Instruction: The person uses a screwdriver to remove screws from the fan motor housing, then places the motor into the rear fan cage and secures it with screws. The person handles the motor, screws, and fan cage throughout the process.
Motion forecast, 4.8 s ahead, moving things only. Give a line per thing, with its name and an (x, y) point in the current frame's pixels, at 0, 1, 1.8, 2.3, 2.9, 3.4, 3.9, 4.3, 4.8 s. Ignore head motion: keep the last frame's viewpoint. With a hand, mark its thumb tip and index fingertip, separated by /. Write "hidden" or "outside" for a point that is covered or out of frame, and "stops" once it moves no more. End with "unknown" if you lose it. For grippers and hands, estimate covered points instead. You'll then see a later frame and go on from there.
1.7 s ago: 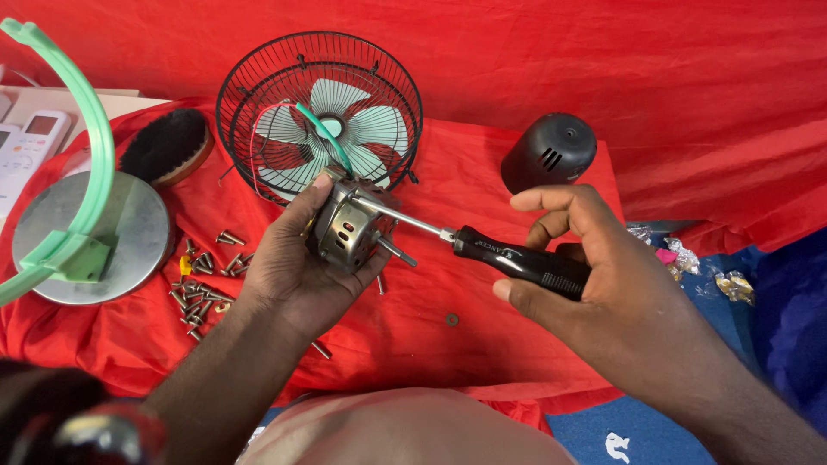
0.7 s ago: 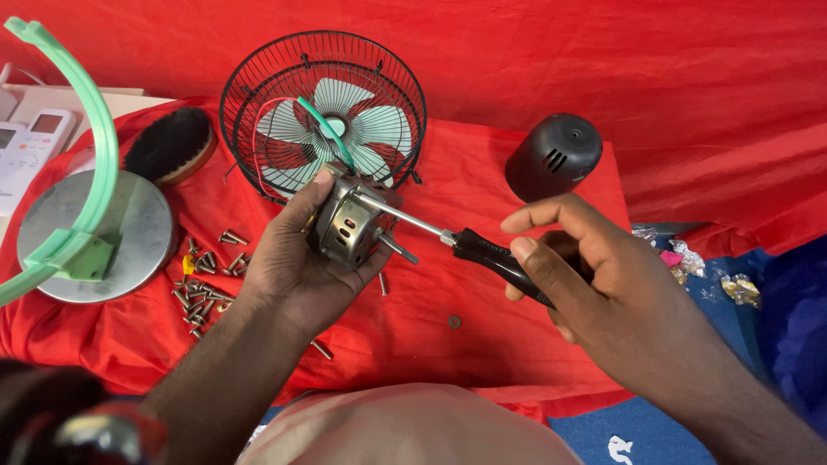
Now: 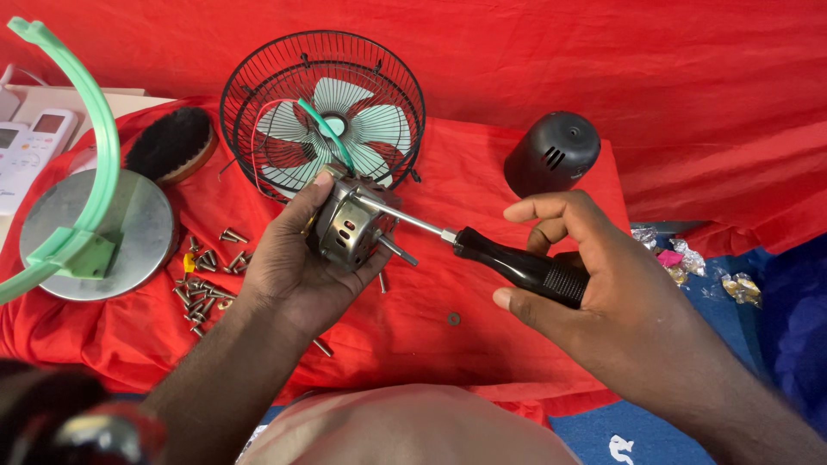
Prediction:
black-handled screwdriver: (474, 244) (485, 252) (495, 259) (490, 267) (491, 277) (500, 279) (534, 270) (516, 246) (517, 236)
metal fan motor with wires: (350, 225) (356, 224) (362, 229) (365, 224) (368, 224) (371, 220) (370, 226) (400, 245) (444, 257)
left hand: (322, 174)/(350, 182) (330, 178)/(355, 184) (337, 180)/(358, 185) (340, 175)/(364, 185) (346, 174)/(367, 182) (346, 172)/(369, 182) (341, 178)/(358, 181) (359, 214)/(418, 236) (403, 198)/(431, 243)
right hand: (501, 297)/(510, 220) (515, 274)/(521, 234) (520, 305)/(529, 232) (505, 297)/(505, 267) (503, 293)/(500, 290) (521, 270)/(515, 299) (499, 294)/(521, 327) (474, 234)/(459, 242) (472, 239)/(465, 245)

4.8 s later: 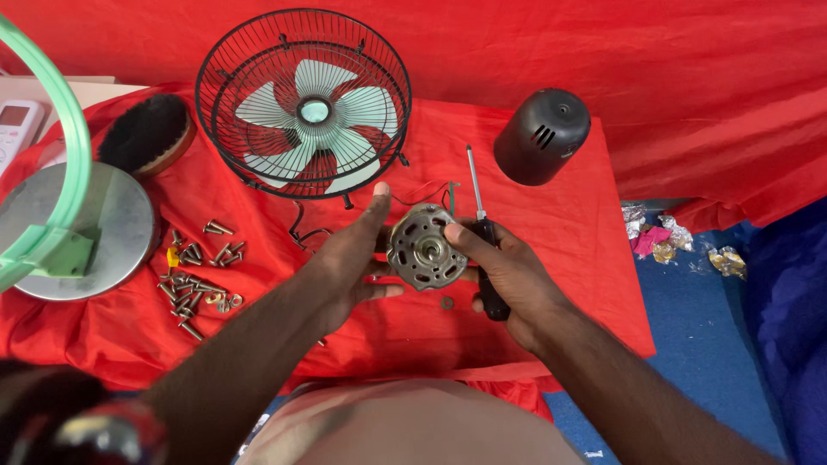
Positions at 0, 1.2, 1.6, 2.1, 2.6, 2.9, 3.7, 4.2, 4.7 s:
black-handled screwdriver: (485, 230) (525, 228) (504, 251) stops
metal fan motor with wires: (428, 247) (415, 234) (413, 238) (415, 242) (409, 235) (408, 229) (430, 230) (428, 233) (420, 236)
left hand: (381, 187)/(414, 232) (389, 213)/(379, 248) (421, 270)/(372, 218) (417, 281)/(394, 218) (378, 256)/(412, 220) (386, 238)/(397, 182) (414, 266)/(424, 192) (417, 269)/(420, 188) (413, 280)/(398, 217)
right hand: (454, 228)/(449, 233) (522, 259)/(538, 234) (467, 226)/(469, 209) (437, 232)/(444, 240) (423, 269)/(416, 258) (462, 252)/(469, 209) (434, 297)/(423, 294) (414, 317)/(418, 288) (466, 230)/(463, 223)

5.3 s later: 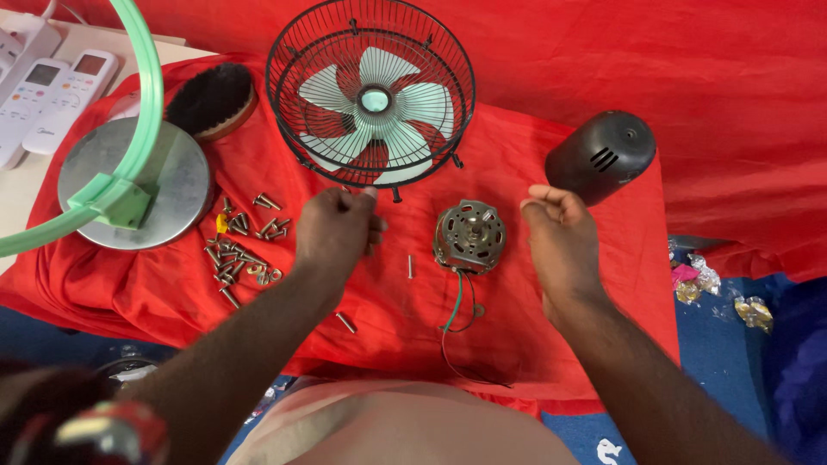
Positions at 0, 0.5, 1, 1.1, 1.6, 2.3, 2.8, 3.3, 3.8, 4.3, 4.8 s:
black wire front fan cage with small centre ring: (371, 93) (370, 92) (318, 63) (270, 68) (131, 107) (153, 165) (243, 183) stops
black wire rear fan cage with clips and mounting plate: (375, 110) (375, 110) (371, 113) (372, 113) (379, 119) (402, 113) (391, 87) (357, 119) (363, 131) (463, 77) (468, 105)
mint green five-blade fan propeller: (373, 101) (373, 101) (373, 101) (373, 101) (373, 101) (394, 115) (383, 85) (356, 120) (349, 124) (207, 135) (234, 169)
left hand: (373, 190)/(366, 214) (340, 161)/(355, 182) (296, 192)/(324, 205) (274, 200)/(297, 209) (224, 234)/(247, 228) (244, 259)/(254, 256) (270, 178)/(263, 186) (342, 178)/(329, 131) (357, 192)/(316, 153) (250, 193)/(193, 174) (258, 194)/(201, 177)
right hand: (528, 204)/(532, 191) (487, 158)/(485, 150) (462, 138)/(467, 127) (461, 134)/(477, 124) (445, 156)/(449, 155) (478, 152)/(480, 147) (487, 130)/(492, 129) (465, 177)/(473, 164) (470, 179)/(478, 166) (539, 153)/(561, 145) (562, 189)/(569, 182)

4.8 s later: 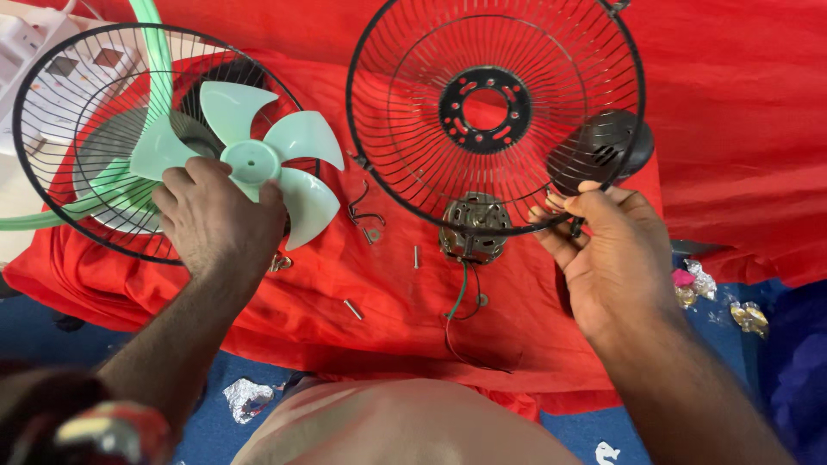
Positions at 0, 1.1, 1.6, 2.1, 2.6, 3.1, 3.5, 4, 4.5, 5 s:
black wire rear fan cage with clips and mounting plate: (490, 108) (496, 223) (493, 219) (494, 216) (494, 223) (496, 225) (493, 224) (497, 224) (491, 230) (491, 230)
mint green five-blade fan propeller: (251, 164) (325, 178) stops
left hand: (272, 189)/(217, 170) (399, 200)/(410, 214) (401, 209)/(406, 220) (391, 190)/(400, 202) (387, 175)/(402, 181) (390, 175)/(407, 182) (386, 176)/(405, 184) (385, 182)/(412, 197) (376, 242)/(381, 236) (406, 285)/(424, 258)
right hand: (578, 195)/(585, 188) (607, 251)/(604, 245) (605, 246)/(599, 240) (602, 251)/(596, 245) (588, 277)/(587, 270) (587, 283)/(586, 274) (585, 283)/(583, 273) (590, 279)/(585, 277) (625, 264)/(643, 254) (596, 271)/(618, 256)

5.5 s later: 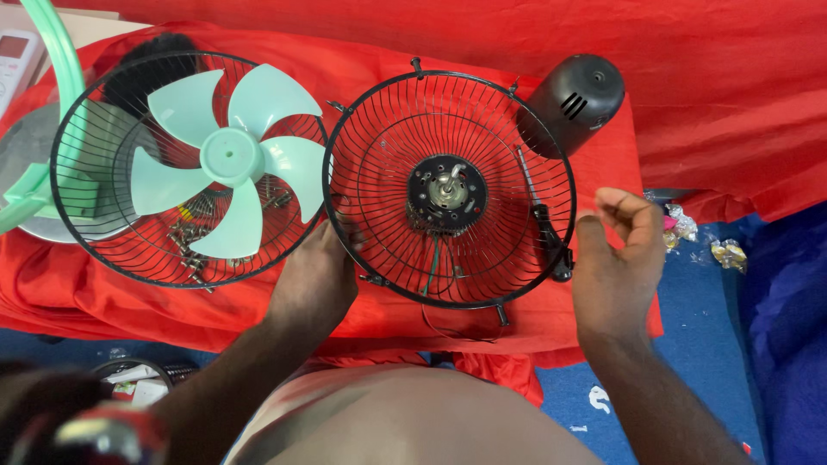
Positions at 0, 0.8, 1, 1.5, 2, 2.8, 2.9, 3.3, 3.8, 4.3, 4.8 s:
black-handled screwdriver: (541, 214) (561, 210) (622, 214) (623, 182) (598, 183) (598, 184) (598, 184) (599, 184) (601, 188) (674, 136) (599, 112)
thin silver screw: hidden (314, 122) (380, 130) hidden hidden hidden hidden (419, 162) (436, 152) (460, 160) (481, 169)
left hand: (348, 253)/(353, 232) (310, 134)/(314, 126) (372, 138)/(387, 122) (421, 193)/(420, 193) (411, 217)/(421, 212) (409, 219)/(419, 215) (412, 217)/(421, 215) (408, 167)/(413, 164) (430, 158)/(429, 155) (457, 166)/(451, 166) (471, 179)/(471, 178)
right hand: (586, 215)/(605, 198) (572, 242)/(593, 232) (649, 217)/(676, 205) (576, 178)/(618, 182) (559, 192)/(585, 192) (559, 187)/(584, 193) (558, 186)/(583, 192) (561, 187)/(581, 192) (564, 189)/(581, 194) (716, 58)/(701, 78) (630, 74)/(682, 16)

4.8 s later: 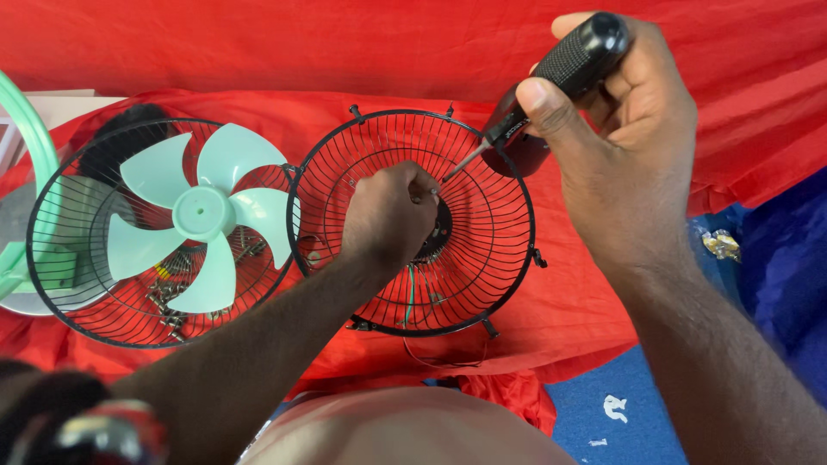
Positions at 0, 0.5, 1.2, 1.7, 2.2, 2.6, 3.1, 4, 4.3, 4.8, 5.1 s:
black-handled screwdriver: (510, 124) (500, 152) (499, 153) (501, 154) (497, 156) (495, 153) (489, 141) (455, 128) (444, 133) (438, 138) (432, 143)
thin silver screw: (437, 186) (434, 206) (433, 206) hidden hidden hidden hidden hidden hidden hidden hidden
right hand: (527, 88)/(564, 33) (507, 130)/(530, 101) (505, 133)/(531, 100) (509, 135)/(533, 100) (507, 138)/(533, 102) (508, 132)/(533, 89) (498, 113)/(529, 48) (459, 87)/(463, 15) (448, 97)/(455, 29) (442, 108)/(447, 40) (439, 118)/(441, 55)

